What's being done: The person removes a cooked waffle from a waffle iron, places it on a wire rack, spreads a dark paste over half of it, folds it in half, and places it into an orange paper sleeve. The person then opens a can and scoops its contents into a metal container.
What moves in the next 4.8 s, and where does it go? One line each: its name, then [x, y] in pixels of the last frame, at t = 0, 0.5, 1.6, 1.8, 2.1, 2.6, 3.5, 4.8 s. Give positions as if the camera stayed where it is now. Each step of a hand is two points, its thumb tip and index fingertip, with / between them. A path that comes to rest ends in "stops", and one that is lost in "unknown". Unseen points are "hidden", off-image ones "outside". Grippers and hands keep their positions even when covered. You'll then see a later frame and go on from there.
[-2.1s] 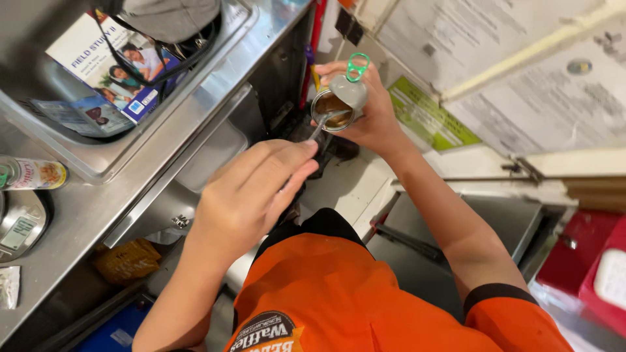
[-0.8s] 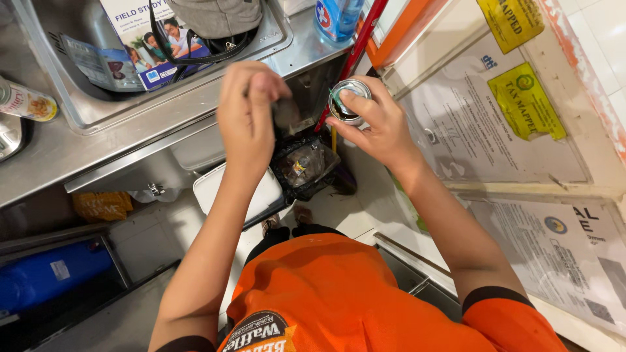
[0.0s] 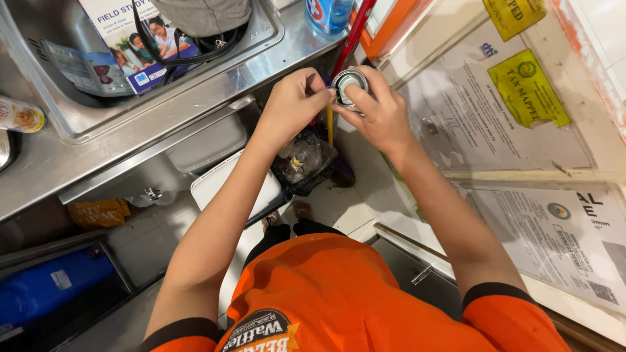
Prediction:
small food can: [349, 90] [344, 88] [337, 115] [331, 114] [329, 112] stops
metal spoon: hidden hidden [268, 129] [265, 129] [264, 132] [266, 131] [257, 136] [258, 136]
can lid with green pull tab: [346, 90] [338, 87] [319, 119] [314, 119] [313, 120] [311, 122] hidden hidden
left hand: [334, 92]/[317, 101] [274, 79]/[291, 91] [243, 124]/[258, 130] [239, 126]/[255, 131] [240, 127]/[256, 132] [240, 126]/[256, 130] [233, 130]/[248, 131] [233, 131]/[249, 133]
right hand: [336, 108]/[349, 86] [344, 95]/[346, 90] [341, 131]/[326, 115] [338, 131]/[323, 119] [335, 128]/[319, 116] [332, 126]/[316, 119] [331, 125]/[313, 111] [333, 128]/[317, 117]

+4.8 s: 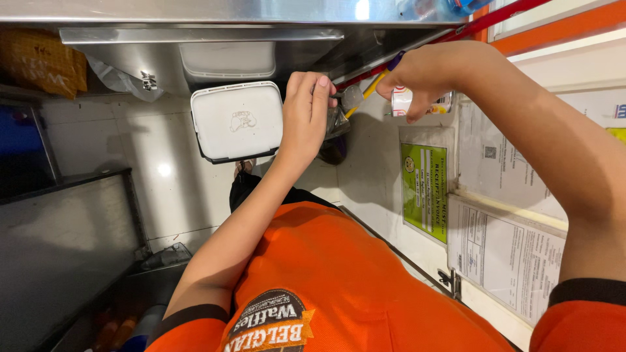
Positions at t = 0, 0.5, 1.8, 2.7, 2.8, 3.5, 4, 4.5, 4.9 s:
small food can: [415, 101] [413, 103] [407, 103] [401, 106] [398, 112] [428, 115] [454, 110] [456, 118] [461, 114]
metal spoon: [344, 97] [345, 97] [345, 99] [343, 96] [347, 95] hidden hidden [442, 88] [413, 88]
can lid with green pull tab: hidden hidden hidden [386, 101] [392, 102] [431, 105] [463, 103] [465, 72] [432, 61]
left hand: [323, 78]/[332, 87] [324, 79]/[333, 89] [325, 79]/[334, 90] [323, 79]/[332, 87] [324, 78]/[333, 87] [447, 76]/[442, 74] [462, 102]/[463, 91] [472, 57]/[462, 61] [419, 42]/[411, 52]
right hand: [412, 122]/[398, 102] [411, 123]/[400, 106] [412, 122]/[384, 101] [392, 126]/[392, 102] [386, 133]/[391, 108] [412, 127]/[459, 70] [436, 125]/[488, 64] [436, 138]/[457, 101] [433, 122]/[472, 95]

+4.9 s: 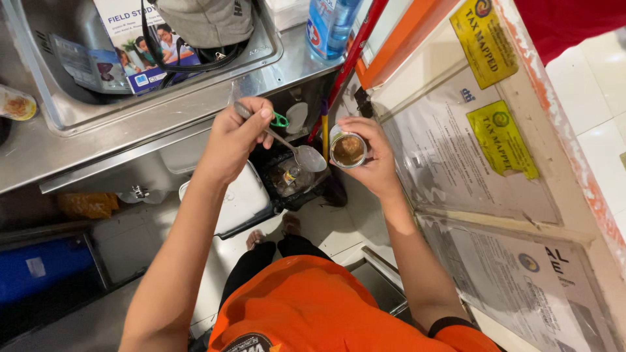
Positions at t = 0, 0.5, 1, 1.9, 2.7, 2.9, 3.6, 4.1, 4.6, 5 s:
small food can: [348, 149] [323, 145] [349, 160] [364, 189] [343, 173] [325, 179] [316, 192] [314, 199] stops
metal spoon: [287, 145] [257, 162] [264, 182] [301, 159] [301, 185] [301, 203] [296, 215] [297, 220] [298, 225] [292, 228]
can lid with green pull tab: [291, 118] [264, 150] [272, 153] hidden hidden hidden hidden hidden hidden hidden
left hand: [268, 111]/[271, 119] [245, 149]/[247, 148] [262, 146]/[264, 149] [305, 150]/[301, 153] [253, 187]/[255, 179] [284, 244]/[284, 228] [283, 234]/[287, 229] [276, 240]/[289, 227] [285, 257]/[291, 253] [279, 249]/[289, 240]
right hand: [331, 163]/[345, 131] [300, 153]/[331, 129] [330, 174]/[353, 144] [348, 200]/[365, 172] [321, 183]/[346, 155] [300, 189]/[328, 161] [286, 196]/[324, 176] [288, 205]/[319, 183] [283, 210]/[317, 186] [283, 209]/[316, 185]

